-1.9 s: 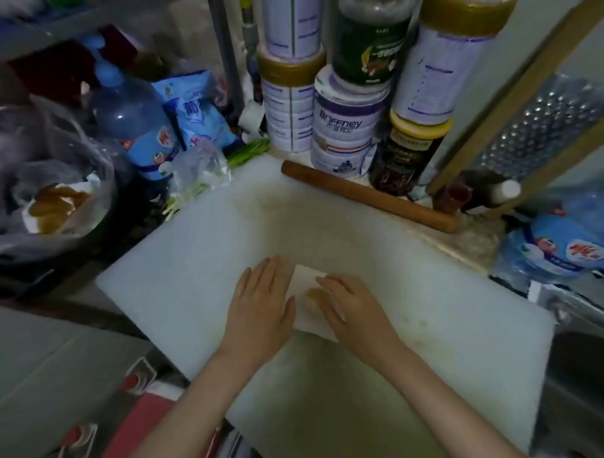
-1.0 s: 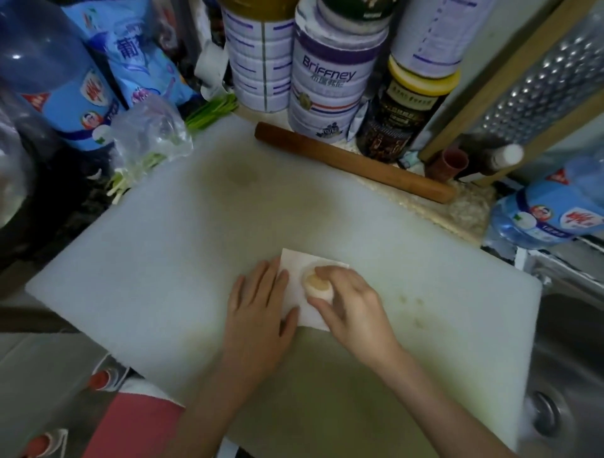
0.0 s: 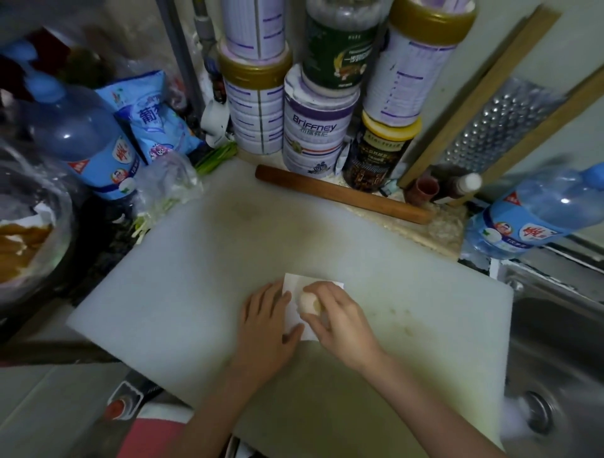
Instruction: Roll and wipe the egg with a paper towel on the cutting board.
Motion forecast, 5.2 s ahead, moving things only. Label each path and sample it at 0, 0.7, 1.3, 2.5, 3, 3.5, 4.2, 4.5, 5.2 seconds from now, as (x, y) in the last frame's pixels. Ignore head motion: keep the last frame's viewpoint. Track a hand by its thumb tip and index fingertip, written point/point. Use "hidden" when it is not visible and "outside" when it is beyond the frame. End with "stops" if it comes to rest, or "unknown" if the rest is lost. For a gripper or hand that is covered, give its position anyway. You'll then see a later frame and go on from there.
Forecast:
pale egg: (311, 302) (315, 308) (312, 303) (313, 307) (305, 304) (308, 303) (309, 304) (309, 307) (327, 282)
left hand: (299, 326)/(286, 304) (299, 327)/(285, 295) (299, 326)/(285, 295) (299, 324)/(286, 294) (301, 320)/(288, 286) (301, 321)/(288, 288) (299, 324)/(286, 293) stops
right hand: (305, 313)/(305, 293) (310, 312)/(307, 283) (306, 318)/(314, 299) (309, 316)/(307, 295) (303, 318)/(306, 296) (306, 317)/(312, 299) (306, 314)/(302, 287) (308, 315)/(304, 287) (316, 284)/(332, 265)

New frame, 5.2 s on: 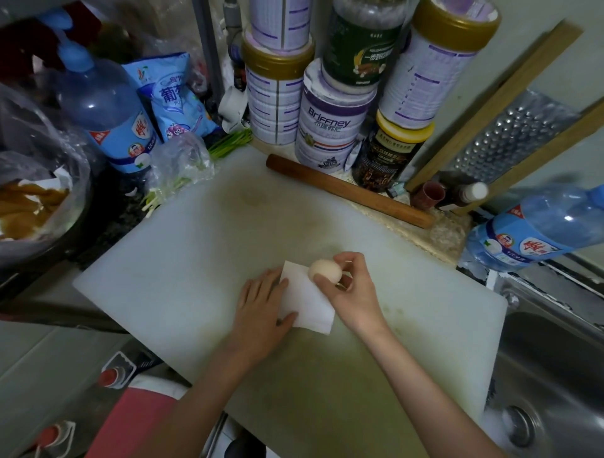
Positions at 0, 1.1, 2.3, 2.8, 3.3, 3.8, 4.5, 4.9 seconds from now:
pale egg: (325, 273) (307, 289) (311, 292) (314, 290) (312, 289) (301, 290) (310, 276) (307, 275)
left hand: (292, 312)/(284, 280) (289, 320)/(289, 315) (292, 344)/(299, 313) (290, 348)/(297, 313) (291, 350)/(299, 313) (288, 351)/(299, 313) (305, 284)/(309, 259) (302, 284)/(304, 260)
right hand: (314, 274)/(331, 257) (300, 301)/(304, 275) (305, 300)/(317, 285) (313, 295)/(311, 275) (306, 297)/(313, 279) (295, 299)/(300, 277) (315, 274)/(312, 260) (316, 278)/(315, 266)

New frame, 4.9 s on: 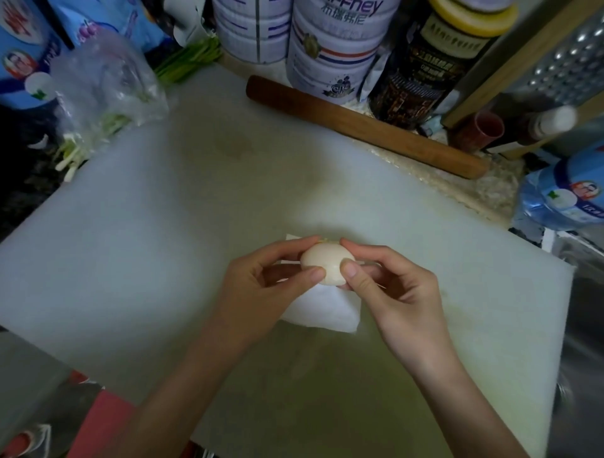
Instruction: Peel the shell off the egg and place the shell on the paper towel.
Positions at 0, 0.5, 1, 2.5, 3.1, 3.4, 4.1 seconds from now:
pale egg: (327, 263) (330, 263) (317, 273) (292, 274) (291, 271) (294, 280) (298, 284)
left hand: (320, 274)/(321, 239) (327, 259)/(327, 236) (314, 268)/(314, 250) (313, 284)/(300, 250) (310, 279)/(309, 252) (321, 284)/(321, 252) (315, 285)/(318, 266)
right hand: (343, 267)/(341, 248) (334, 272)/(331, 243) (317, 282)/(318, 260) (323, 270)/(324, 273) (320, 264)/(314, 267) (318, 266)/(315, 270) (335, 259)/(330, 262)

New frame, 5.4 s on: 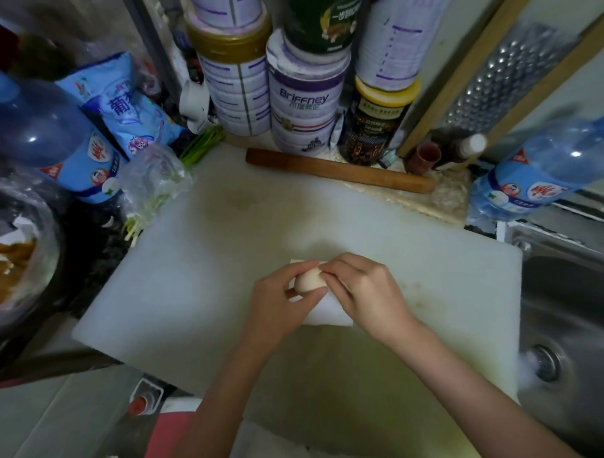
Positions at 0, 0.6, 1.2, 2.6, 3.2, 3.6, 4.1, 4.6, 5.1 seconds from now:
left hand: (322, 290)/(318, 263) (324, 288)/(324, 265) (319, 293)/(314, 268) (323, 287)/(308, 276) (312, 288)/(307, 265) (312, 284)/(310, 255) (314, 286)/(314, 264) (312, 287)/(313, 267) (312, 289)/(308, 270)
right hand: (325, 272)/(324, 271) (330, 265)/(326, 266) (330, 272)/(322, 275) (326, 273)/(322, 276) (328, 273)/(323, 281) (318, 274)/(309, 266) (318, 276)/(317, 276) (330, 271)/(326, 274) (326, 274)/(322, 280)

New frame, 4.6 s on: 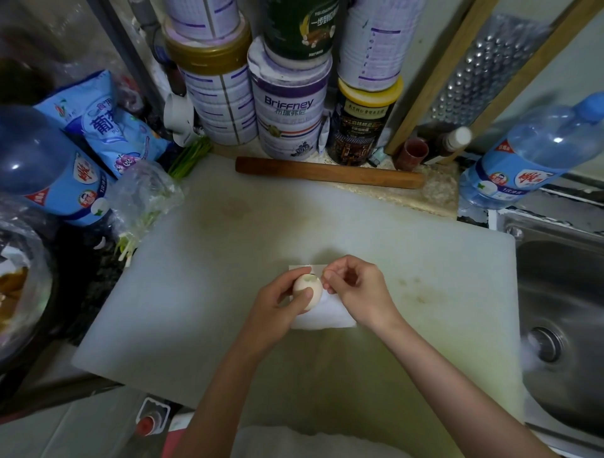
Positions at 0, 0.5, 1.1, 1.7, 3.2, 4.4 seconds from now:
left hand: (313, 292)/(313, 271) (313, 294)/(307, 276) (321, 290)/(309, 264) (315, 290)/(308, 260) (312, 292)/(310, 268) (322, 290)/(301, 271)
right hand: (330, 274)/(326, 278) (326, 278)/(322, 284) (309, 278)/(311, 282) (326, 273)/(327, 281) (326, 275)/(326, 283) (315, 276)/(311, 283)

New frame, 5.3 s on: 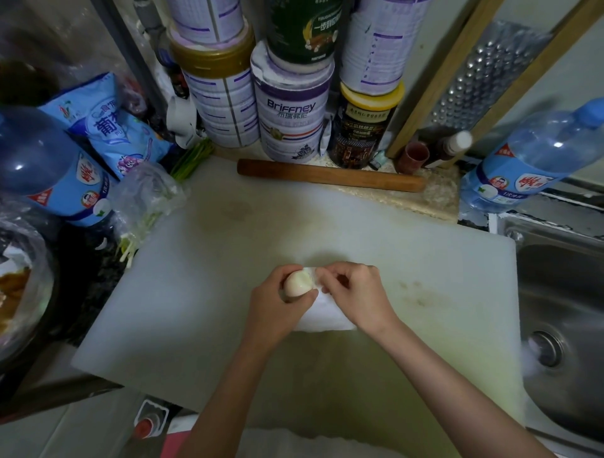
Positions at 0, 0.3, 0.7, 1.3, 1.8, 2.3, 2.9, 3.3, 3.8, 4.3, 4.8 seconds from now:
pale egg: (298, 283) (301, 284) (302, 285) (305, 281) (304, 283) (309, 290) (303, 285) (308, 287) (307, 291) (289, 284) (288, 278)
left hand: (313, 292)/(306, 270) (316, 296)/(308, 272) (314, 297)/(313, 271) (311, 295)/(309, 271) (317, 291)/(313, 274) (317, 301)/(324, 273) (309, 297)/(305, 274) (329, 294)/(312, 273) (323, 293)/(310, 273) (301, 290)/(291, 265) (300, 288)/(297, 270)
right hand: (320, 271)/(318, 282) (317, 277)/(314, 290) (326, 282)/(324, 289) (317, 271)/(315, 280) (320, 274)/(320, 282) (325, 275)/(328, 282) (329, 285)/(321, 287) (318, 278)/(316, 274) (324, 282)/(321, 286) (308, 274)/(309, 280) (314, 269)/(309, 276)

